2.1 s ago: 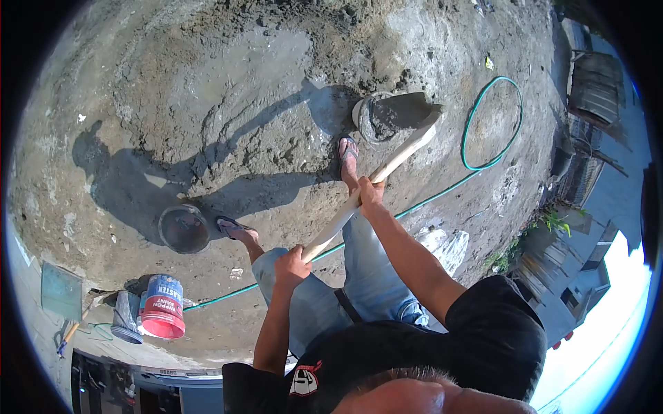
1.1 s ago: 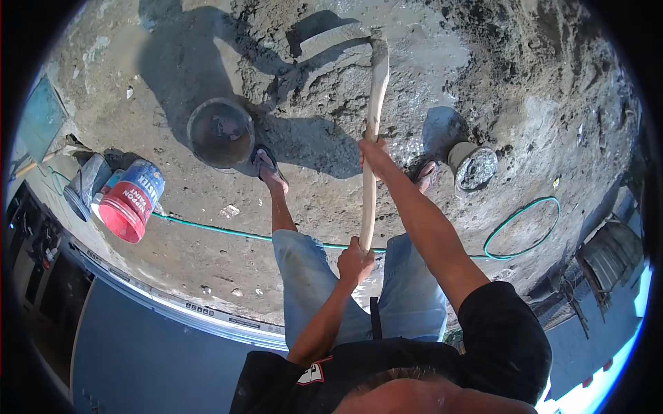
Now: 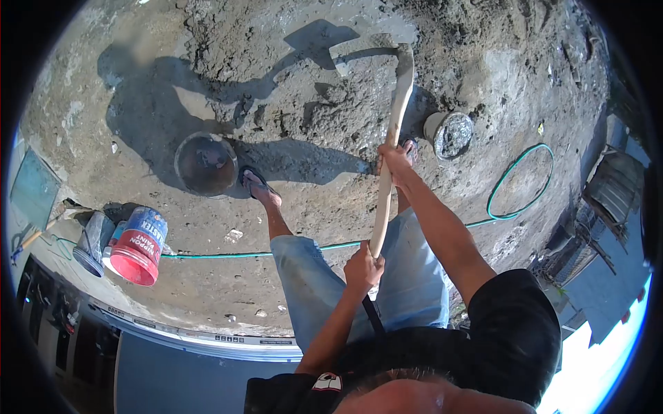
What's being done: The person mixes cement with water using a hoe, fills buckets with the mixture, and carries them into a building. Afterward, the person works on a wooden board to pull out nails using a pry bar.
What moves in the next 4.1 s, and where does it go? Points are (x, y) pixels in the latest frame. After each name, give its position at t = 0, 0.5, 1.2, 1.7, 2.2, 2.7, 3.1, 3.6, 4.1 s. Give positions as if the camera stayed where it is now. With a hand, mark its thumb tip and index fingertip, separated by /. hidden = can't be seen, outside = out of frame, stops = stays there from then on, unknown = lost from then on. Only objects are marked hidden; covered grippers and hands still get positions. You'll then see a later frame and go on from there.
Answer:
wooden-handled hoe: (394, 129) (353, 176) (347, 147) (306, 187) (198, 257) (228, 205) (326, 87) (331, 172) (379, 152)
left hand: (380, 254)/(367, 244) (327, 305)/(318, 292) (325, 257)/(317, 249) (308, 347)/(282, 290) (232, 384)/(221, 368) (247, 338)/(238, 331) (307, 206)/(295, 193) (304, 302)/(292, 292) (339, 239)/(323, 226)
right hand: (379, 145)/(382, 148) (332, 193)/(337, 194) (333, 150)/(336, 150) (316, 160)/(319, 165) (204, 271)/(218, 261) (214, 261)/(224, 249) (318, 78)/(322, 81) (309, 191)/(315, 194) (369, 145)/(372, 147)

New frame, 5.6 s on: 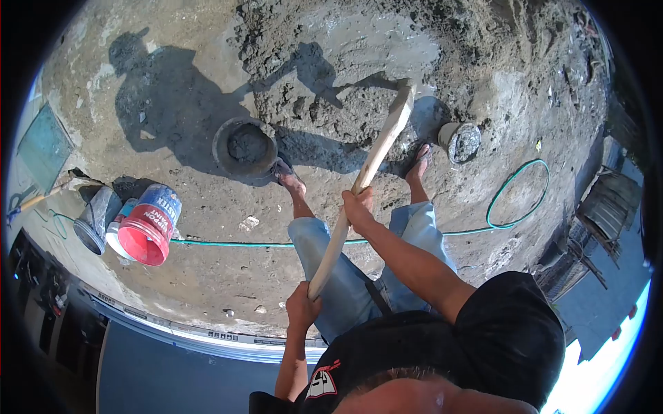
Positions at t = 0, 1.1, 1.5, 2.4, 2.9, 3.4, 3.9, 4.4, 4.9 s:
wooden-handled hoe: (369, 169) (412, 110) (373, 146) (236, 222) (222, 202) (374, 168) (352, 155) (421, 129) (396, 103)
left hand: (318, 293)/(311, 283) (380, 200)/(370, 189) (371, 226)/(353, 212) (208, 327)/(199, 323) (199, 314)/(191, 309) (290, 267)/(285, 251) (271, 212)/(267, 198) (355, 209)/(348, 198) (358, 194)/(353, 186)
right hand: (345, 189)/(357, 188) (396, 113)/(404, 114) (357, 145)/(358, 146) (223, 240)/(238, 232) (204, 234)/(219, 228) (351, 172)/(361, 174) (335, 149)/(338, 153) (405, 129)/(406, 131) (382, 111)/(383, 115)

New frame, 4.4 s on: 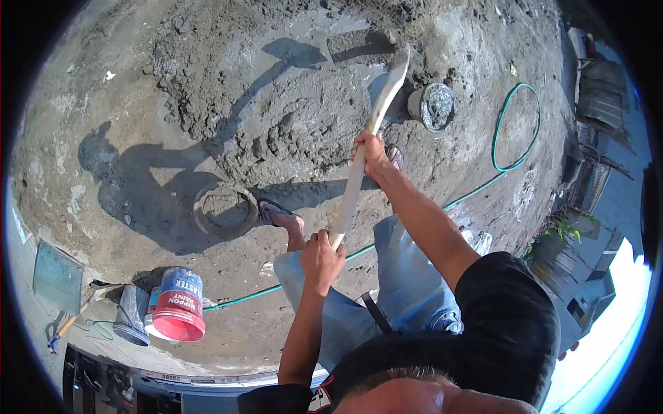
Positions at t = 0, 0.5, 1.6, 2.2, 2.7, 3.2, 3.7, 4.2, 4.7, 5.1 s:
wooden-handled hoe: (372, 126) (342, 105) (327, 192) (321, 128) (347, 169) (329, 182) (312, 229) (224, 306) (215, 293) (235, 231)
left hand: (338, 242)/(327, 234) (342, 218)/(334, 212) (293, 317)/(283, 308) (348, 256)/(337, 254) (363, 298)/(351, 293) (344, 280)/(327, 271) (320, 359)/(299, 331) (222, 381)/(227, 380) (217, 374)/(224, 372) (238, 312)/(247, 313)
right hand: (357, 134)/(360, 135) (331, 121)/(336, 123) (308, 210)/(321, 207) (315, 153)/(328, 141) (337, 196)/(348, 189) (317, 176)/(323, 173) (312, 187)/(316, 189) (216, 315)/(228, 303) (218, 300)/(228, 288) (234, 211)/(247, 199)

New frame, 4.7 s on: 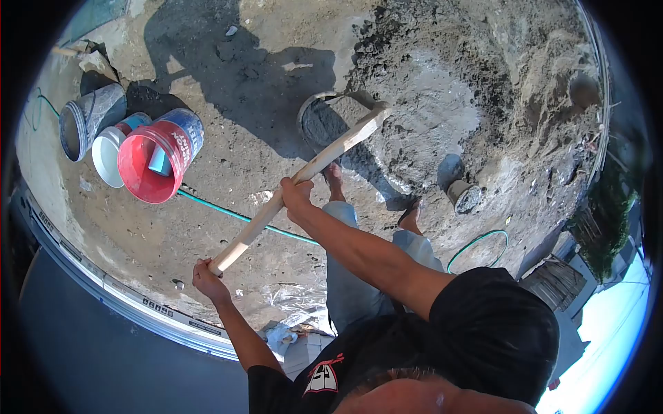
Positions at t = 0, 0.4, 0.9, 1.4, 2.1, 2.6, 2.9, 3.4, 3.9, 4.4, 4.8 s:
wooden-handled hoe: (309, 171) (417, 156) (472, 127) (450, 152) (451, 191) (370, 200) (342, 191) (312, 164) (404, 143) (489, 123) (479, 112)
left hand: (199, 257)/(210, 259) (349, 205)/(348, 212) (449, 177)/(439, 172) (459, 225)/(453, 213) (477, 246)/(466, 225) (242, 290)/(251, 295) (213, 286)/(225, 292) (199, 240)/(210, 247) (298, 203)/(301, 205) (507, 135)/(492, 130) (476, 139)/(463, 128)
right hand: (284, 179)/(301, 179) (412, 143)/(419, 146) (479, 128)/(474, 129) (445, 143)/(445, 146) (439, 172)/(440, 174) (354, 200)/(356, 201) (312, 198)/(323, 199) (285, 169)/(300, 170) (389, 140)/(398, 144) (444, 194)/(443, 193) (453, 218)/(457, 216)

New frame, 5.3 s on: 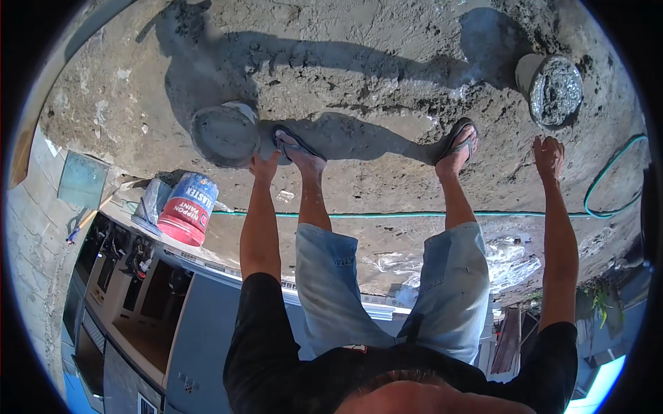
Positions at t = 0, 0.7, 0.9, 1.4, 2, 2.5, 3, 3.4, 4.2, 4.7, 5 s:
cement-stained black bucket: (225, 134) (212, 173) (200, 246) (253, 337) (332, 339) (303, 335) (261, 327) (232, 311) (178, 288) (155, 273) (145, 268)
cement-stained gray bucket: (551, 90) (496, 145) (415, 227) (285, 224) (287, 236) (236, 263) (209, 254) (184, 262) (147, 238) (127, 229) hidden
left hand: (278, 149)/(253, 150) (207, 195)/(210, 198) (200, 252)/(210, 255) (253, 337)/(262, 337) (336, 335)/(343, 333) (317, 334)/(320, 334) (276, 330)/(277, 328) (241, 310)/(243, 311) (187, 292)/(187, 292) (161, 274)/(161, 274) (150, 269)/(150, 269)
right hand: (537, 136)/(545, 145) (533, 192)/(535, 215) (429, 319)/(436, 330) (241, 312)/(265, 307) (234, 299)/(250, 283) (210, 296)/(218, 297) (189, 275)/(192, 269) (167, 283)/(170, 276) (134, 251)/(138, 250) (119, 243)/(119, 239) unknown

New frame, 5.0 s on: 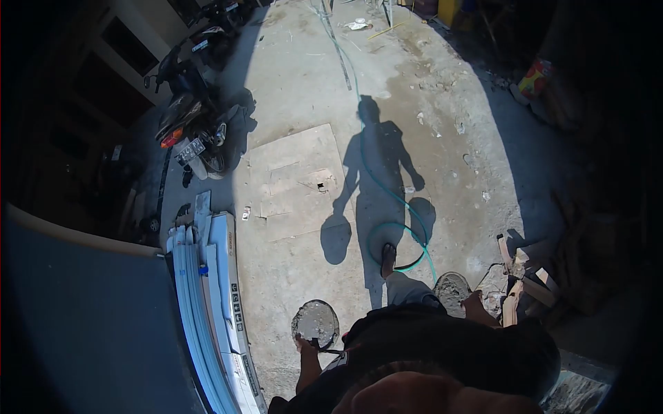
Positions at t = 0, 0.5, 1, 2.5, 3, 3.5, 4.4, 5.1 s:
cement-stained black bucket: (315, 325) (306, 214) (286, 118) (263, 33) (261, 19) (263, 8) outside outside
cement-stained gray bucket: hidden hidden hidden (319, 19) (312, 9) outside outside outside
left hand: (297, 328)/(302, 331) (283, 215)/(288, 216) (271, 121)/(275, 123) (252, 34)/(255, 35) (256, 19)/(257, 20) (256, 8)/(257, 10) outside outside

